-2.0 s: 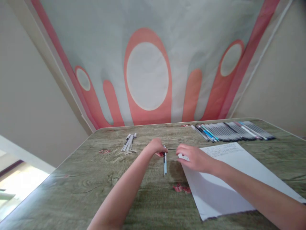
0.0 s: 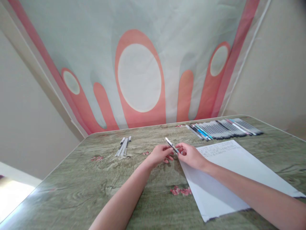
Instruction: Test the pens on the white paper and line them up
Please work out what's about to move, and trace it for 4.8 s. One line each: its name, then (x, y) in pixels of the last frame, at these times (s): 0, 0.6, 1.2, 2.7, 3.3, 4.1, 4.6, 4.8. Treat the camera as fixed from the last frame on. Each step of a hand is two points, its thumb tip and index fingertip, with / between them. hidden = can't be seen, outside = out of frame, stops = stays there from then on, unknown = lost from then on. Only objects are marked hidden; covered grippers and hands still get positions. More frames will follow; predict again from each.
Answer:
left hand: (175, 150)/(176, 153) (147, 133)/(149, 135) (149, 134)/(150, 134) (159, 154)/(157, 156) (158, 154)/(157, 149) (159, 151)/(158, 152) (157, 147)/(156, 150) (155, 146)/(154, 148)

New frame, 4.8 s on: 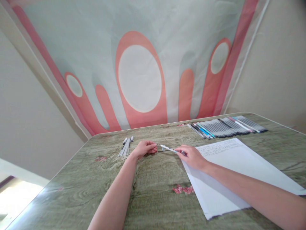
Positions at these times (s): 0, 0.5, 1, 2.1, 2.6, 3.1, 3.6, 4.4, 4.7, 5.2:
light blue pen with black grip: (174, 150) (173, 150) (173, 151) (175, 145) (175, 145) (175, 144) (175, 144) (175, 144) (176, 146) (194, 146)
left hand: (157, 146)/(156, 147) (158, 146)/(157, 148) (159, 146)/(158, 146) (163, 140)/(160, 136) (162, 139)/(160, 136) (163, 140)/(160, 136) (163, 140)/(160, 136) (163, 139)/(160, 136) (162, 139)/(160, 136) (179, 144)/(179, 136)
right hand: (179, 153)/(175, 152) (179, 154)/(174, 152) (179, 154)/(174, 152) (181, 147)/(179, 149) (180, 148)/(177, 148) (181, 147)/(179, 150) (180, 148)/(178, 147) (179, 149)/(178, 147) (180, 149)/(178, 149) (186, 145)/(180, 139)

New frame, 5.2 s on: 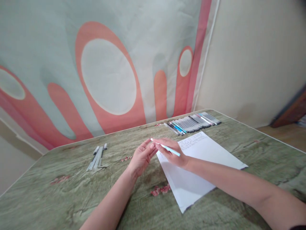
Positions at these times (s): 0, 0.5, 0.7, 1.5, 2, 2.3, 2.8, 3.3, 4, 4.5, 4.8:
light blue pen with black grip: (166, 148) (200, 116) (207, 125) (213, 126) (212, 127) (213, 126) (212, 127) (212, 127) (213, 126) (212, 129) (185, 139)
left hand: (154, 147)/(154, 138) (188, 199)/(189, 171) stops
right hand: (159, 147)/(153, 142) (188, 116)/(189, 117) (195, 128)/(196, 127) (205, 129)/(205, 131) (205, 130)/(205, 132) (205, 130)/(205, 132) (205, 130)/(205, 132) (205, 130)/(205, 132) (205, 130)/(206, 132) (203, 129)/(203, 129) (181, 141)/(176, 137)

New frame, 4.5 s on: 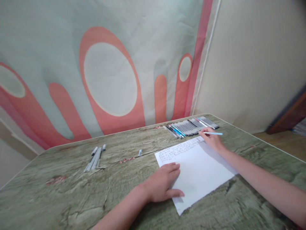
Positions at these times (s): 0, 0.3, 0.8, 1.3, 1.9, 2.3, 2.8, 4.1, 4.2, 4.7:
light blue pen with black grip: (210, 133) (182, 143) (155, 159) (155, 161) (155, 160) (154, 158) (154, 157) (170, 133) stops
translucent pen cap: (140, 153) (139, 153) (138, 152) (139, 147) (142, 148) (145, 147) (144, 146) (167, 130) stops
left hand: (183, 197)/(183, 171) (147, 152)/(148, 150) (141, 153)/(141, 151) (140, 146)/(141, 145) (143, 146)/(144, 146) (146, 146)/(146, 146) (145, 145)/(145, 144) (145, 150)/(142, 145) (145, 150)/(142, 145) (121, 150)/(122, 145)
right hand: (201, 133)/(201, 133) (180, 144)/(175, 140) (156, 163)/(152, 158) (157, 164)/(151, 160) (157, 163)/(152, 161) (158, 165)/(153, 164) (157, 164)/(151, 162) (175, 138)/(177, 137) (175, 138)/(177, 137) (173, 138)/(175, 136)

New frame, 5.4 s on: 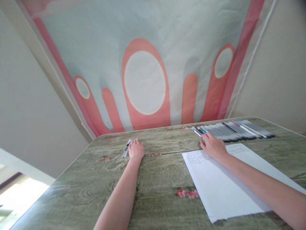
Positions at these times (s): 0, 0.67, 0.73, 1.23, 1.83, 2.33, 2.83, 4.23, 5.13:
white pen barrel: hidden (131, 150) (131, 150) (131, 150) (131, 150) (134, 151) (137, 151) (144, 139) (149, 138)
translucent pen cap: (141, 140) (146, 141) (147, 141) (158, 143) (158, 145) (158, 145) (164, 147) stops
left hand: (142, 144)/(138, 140) (152, 145)/(148, 140) (154, 146)/(150, 141) (160, 148)/(159, 147) (131, 147)/(131, 148) (135, 153)/(134, 152) (139, 152)/(137, 154) (146, 138)/(146, 137) (151, 138)/(151, 137)
right hand: (202, 141)/(202, 138) (202, 141)/(201, 139) (202, 141)/(201, 139) (202, 141)/(201, 139) (171, 153)/(168, 151) (161, 154)/(158, 153) (166, 155)/(162, 155) (169, 153)/(163, 151) (172, 148)/(169, 145)

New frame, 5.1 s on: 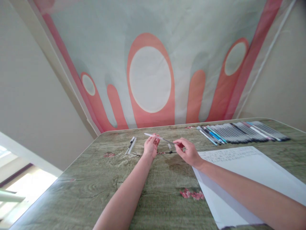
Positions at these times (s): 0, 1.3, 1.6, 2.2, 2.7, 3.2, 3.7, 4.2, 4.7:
white pen barrel: (153, 136) (159, 137) (162, 138) (164, 140) stops
small black pen end piece: (170, 152) (171, 152) (174, 140) (177, 142) stops
left hand: (155, 136)/(155, 135) (160, 137)/(162, 137) (163, 139)/(164, 138) (166, 140)/(166, 139) (166, 140)/(167, 139) (166, 140)/(166, 139) (166, 140)/(167, 139) stops
right hand: (177, 147)/(174, 144) (172, 154)/(171, 154) (176, 145)/(172, 143) (176, 144)/(174, 141) (176, 144)/(175, 140) (177, 142)/(175, 140) (176, 143)/(175, 141) (177, 143)/(176, 143) (179, 141)/(177, 147)

